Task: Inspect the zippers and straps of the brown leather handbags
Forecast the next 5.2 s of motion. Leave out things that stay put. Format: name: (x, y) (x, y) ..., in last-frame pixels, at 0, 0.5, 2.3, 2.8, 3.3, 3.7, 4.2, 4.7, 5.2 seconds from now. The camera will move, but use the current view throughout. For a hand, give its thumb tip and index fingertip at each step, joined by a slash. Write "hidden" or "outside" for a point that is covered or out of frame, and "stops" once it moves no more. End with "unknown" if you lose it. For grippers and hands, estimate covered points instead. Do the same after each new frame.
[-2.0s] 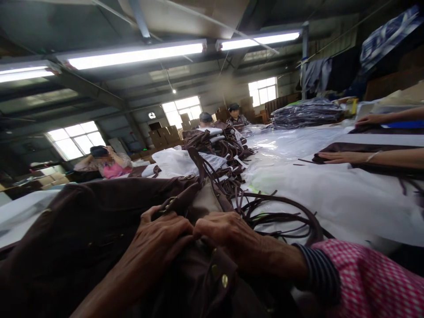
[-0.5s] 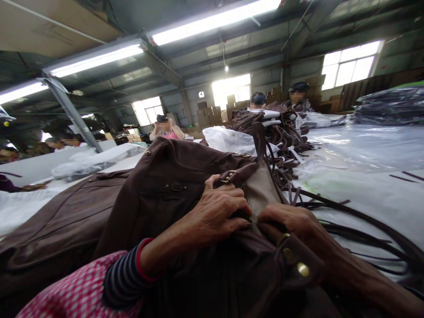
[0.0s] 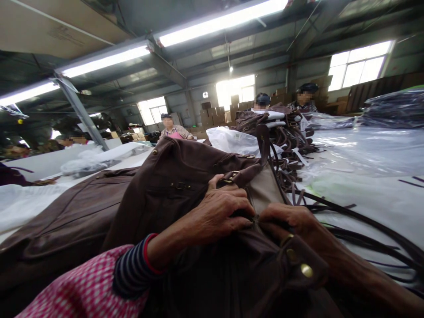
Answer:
brown leather handbag: (202, 225) (206, 229) hidden hidden hidden (189, 208) (190, 193) (189, 201) (187, 205)
small light green packet: hidden hidden (310, 190) (312, 179) (314, 166) (263, 198) hidden hidden hidden
right hand: (267, 226)/(269, 235) (262, 227)/(262, 233) (312, 185)/(310, 186) (299, 185)/(303, 184) (314, 169)/(320, 176) (271, 207)/(262, 205) (240, 203)/(227, 195) (243, 203)/(244, 204) (257, 207)/(253, 206)

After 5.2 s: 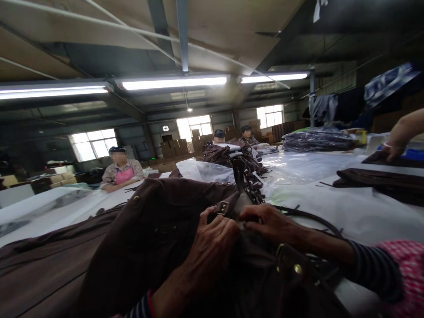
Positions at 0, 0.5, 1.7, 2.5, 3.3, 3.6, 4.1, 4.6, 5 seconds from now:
brown leather handbag: (182, 247) (196, 252) (197, 256) (201, 232) (190, 222) (189, 219) (185, 239) (187, 255) (190, 253)
folded brown strap with white wrap: hidden hidden hidden hidden (252, 180) (250, 183) (280, 185) (264, 221) (266, 224)
left hand: (232, 231)/(236, 240) (236, 228)/(238, 234) (239, 212)/(240, 215) (248, 208)/(244, 209) (244, 209)/(243, 213) (243, 209)/(242, 213) (242, 206)/(241, 210) stops
right hand: (248, 228)/(244, 229) (258, 240)/(257, 243) (237, 202)/(236, 205) (243, 201)/(245, 204) (254, 183)/(249, 181) (254, 185)/(249, 186) (272, 178)/(265, 170) (259, 219)/(251, 212) (256, 214)/(250, 215)

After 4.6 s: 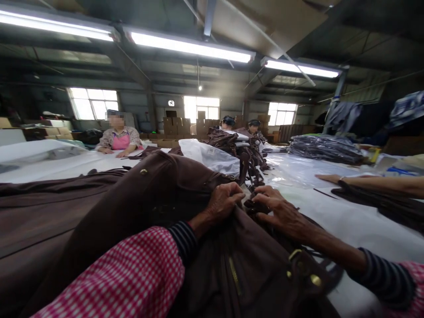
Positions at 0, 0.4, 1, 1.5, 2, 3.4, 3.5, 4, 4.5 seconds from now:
brown leather handbag: (179, 234) (182, 232) (182, 233) (182, 231) (183, 218) (183, 199) (184, 198) (184, 198) (183, 209)
folded brown strap with white wrap: (265, 216) (268, 220) (274, 216) (274, 219) (272, 220) (266, 217) stops
right hand: (260, 213)/(252, 204) (259, 207)/(252, 207) (255, 184)/(257, 192) (252, 195)/(249, 196) (258, 197)/(255, 203) (249, 187)/(247, 193) (249, 186)/(247, 193) (247, 188)/(246, 193) (250, 188)/(250, 195)

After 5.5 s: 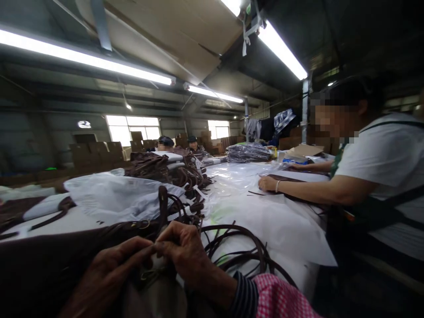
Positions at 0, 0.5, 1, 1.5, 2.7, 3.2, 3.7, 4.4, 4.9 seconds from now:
brown leather handbag: (86, 274) outside outside hidden hidden outside outside outside outside
folded brown strap with white wrap: (180, 281) (178, 287) (199, 278) (204, 271) hidden hidden hidden hidden hidden
left hand: (153, 250)/(153, 255) (156, 250)/(155, 261) (157, 248)/(157, 256) (160, 290)/(175, 290) (136, 271)/(140, 273) (132, 268)/(143, 254) (168, 205)/(156, 215) (152, 188)/(151, 200) (142, 189)/(146, 200)
right hand: (151, 248)/(157, 250) (150, 249)/(158, 255) (176, 235)/(181, 236) (200, 283)/(196, 265) outside (168, 237)/(167, 235) (171, 249)/(169, 255) (156, 199)/(158, 188) (152, 201)/(152, 202)

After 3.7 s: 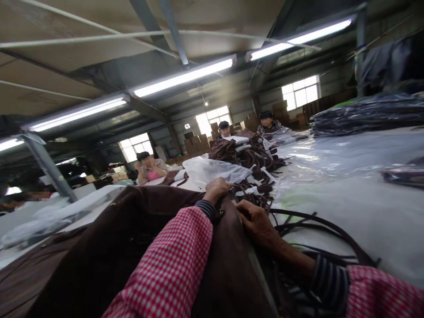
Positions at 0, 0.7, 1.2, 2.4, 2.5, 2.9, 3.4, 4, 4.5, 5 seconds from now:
brown leather handbag: (166, 252) (167, 236) (170, 238) (169, 246) (172, 231) (175, 235) (165, 292) (165, 280) (167, 256) (172, 237)
left hand: (235, 179)/(227, 185) (221, 164)/(222, 173) (215, 165)/(218, 173) (231, 161)/(230, 158) (255, 174)/(253, 181) (259, 235)/(247, 227) (234, 197)/(233, 205) (225, 187)/(231, 201) (227, 188)/(231, 204) (231, 191)/(231, 201)
right hand: (236, 212)/(235, 216) (224, 173)/(225, 165) (222, 174)/(222, 175) (249, 238)/(254, 250) (249, 239)/(253, 251) (251, 216)/(253, 223) (279, 260)/(273, 253) (260, 266)/(259, 269) (244, 235)/(247, 240) (243, 230)/(241, 232)

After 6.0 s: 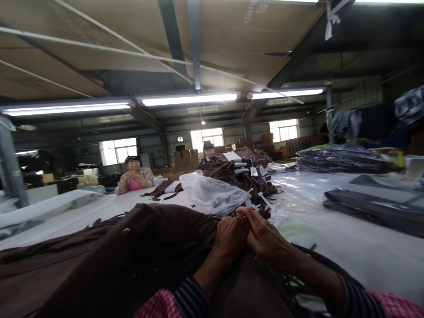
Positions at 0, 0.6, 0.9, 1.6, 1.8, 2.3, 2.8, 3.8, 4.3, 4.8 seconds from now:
brown leather handbag: (172, 261) (171, 283) (169, 287) (171, 284) (172, 274) (174, 256) (200, 235) (201, 236) (216, 223) outside
left hand: (246, 226)/(247, 233) (248, 221)/(248, 225) (247, 219)/(247, 223) (248, 223)/(247, 226) (248, 224)/(247, 227) (245, 223)/(245, 227) (245, 217)/(244, 225) (249, 246)/(263, 243) unknown
right hand: (251, 237)/(236, 217) (250, 244)/(259, 253) (254, 245)/(257, 250) (260, 249)/(255, 248) (269, 261)/(263, 259) (257, 248)/(259, 259) (244, 256)/(256, 263) (257, 262)/(248, 253) (249, 261)/(250, 255) (259, 265)/(259, 266)

